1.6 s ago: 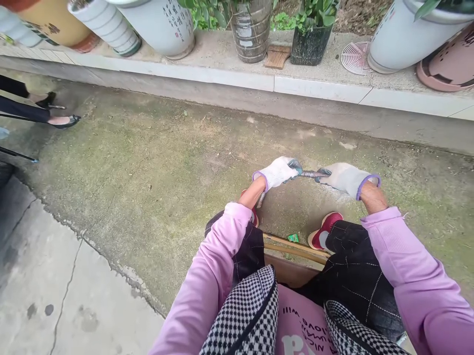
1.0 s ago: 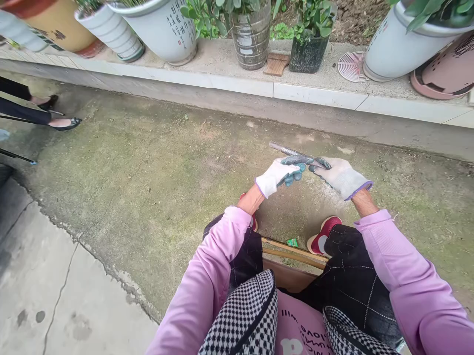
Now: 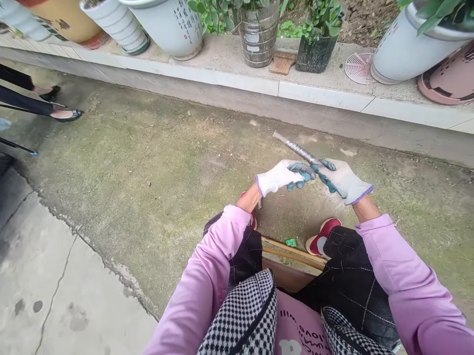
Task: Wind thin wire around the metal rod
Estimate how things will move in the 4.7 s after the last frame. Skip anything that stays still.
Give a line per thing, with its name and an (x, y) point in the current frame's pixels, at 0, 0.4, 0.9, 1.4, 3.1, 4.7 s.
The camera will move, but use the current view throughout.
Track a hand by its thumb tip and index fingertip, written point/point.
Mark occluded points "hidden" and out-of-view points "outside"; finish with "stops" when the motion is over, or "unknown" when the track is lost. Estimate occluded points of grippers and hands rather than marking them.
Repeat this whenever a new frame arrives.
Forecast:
metal rod wound with thin wire: (300, 152) (304, 148) (292, 159) (294, 154) (307, 164) (321, 185)
left hand: (305, 180)/(312, 178) (300, 177)/(303, 176) (307, 184)/(305, 179) (317, 172)/(308, 175) unknown
right hand: (308, 167)/(319, 173) (312, 169)/(314, 171) (304, 178)/(314, 181) (306, 176)/(307, 165) (317, 174)/(319, 177) (327, 190)/(333, 194)

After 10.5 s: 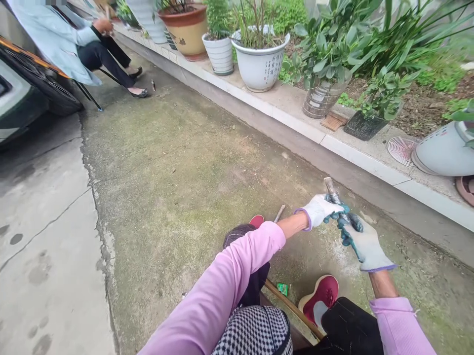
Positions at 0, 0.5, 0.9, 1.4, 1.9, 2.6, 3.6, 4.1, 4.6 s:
metal rod wound with thin wire: (336, 202) (339, 198) (345, 202) (332, 198) (333, 197) (333, 196) (341, 198) (345, 199) (349, 199)
left hand: (356, 209)/(341, 207) (351, 208)/(342, 205) (358, 209)/(346, 208) (349, 203)/(332, 201) (352, 205)/(335, 204) (344, 205)/(335, 204) (342, 207)/(340, 205) (338, 207)/(338, 209) (342, 213)/(341, 216)

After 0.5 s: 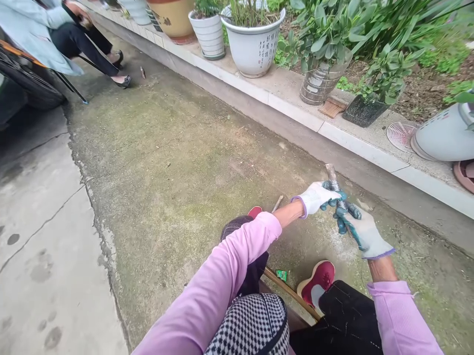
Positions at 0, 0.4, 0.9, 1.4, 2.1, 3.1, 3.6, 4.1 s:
metal rod wound with thin wire: (335, 189) (341, 193) (328, 189) (329, 189) (329, 187) (338, 190) (342, 190) (346, 190)
left hand: (348, 199)/(338, 196) (354, 199)/(343, 199) (345, 194)/(329, 193) (348, 196)/(332, 195) (341, 196)/(332, 195) (339, 198)/(337, 196) (334, 198)/(335, 200) (339, 205)/(338, 207)

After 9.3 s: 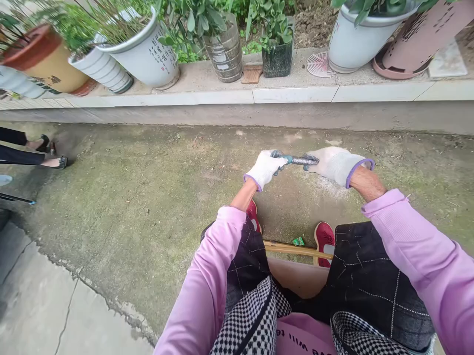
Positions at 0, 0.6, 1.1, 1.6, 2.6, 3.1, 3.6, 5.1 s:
metal rod wound with thin wire: (296, 160) (291, 143) (292, 140) (299, 163) (297, 170) (289, 154) (301, 159) (291, 187)
left hand: (292, 161)/(285, 163) (290, 152)/(288, 152) (292, 163)/(292, 163) (289, 168)/(290, 170) (285, 171)/(284, 175) (286, 168)/(287, 168) (286, 166)/(287, 167) (285, 170)/(284, 170)
right hand: (303, 167)/(305, 166) (302, 157)/(300, 150) (296, 160)/(303, 162) (307, 172)/(312, 170) (305, 176)/(310, 174) (301, 175)/(301, 172) (308, 171)/(312, 170) (306, 194)/(315, 189)

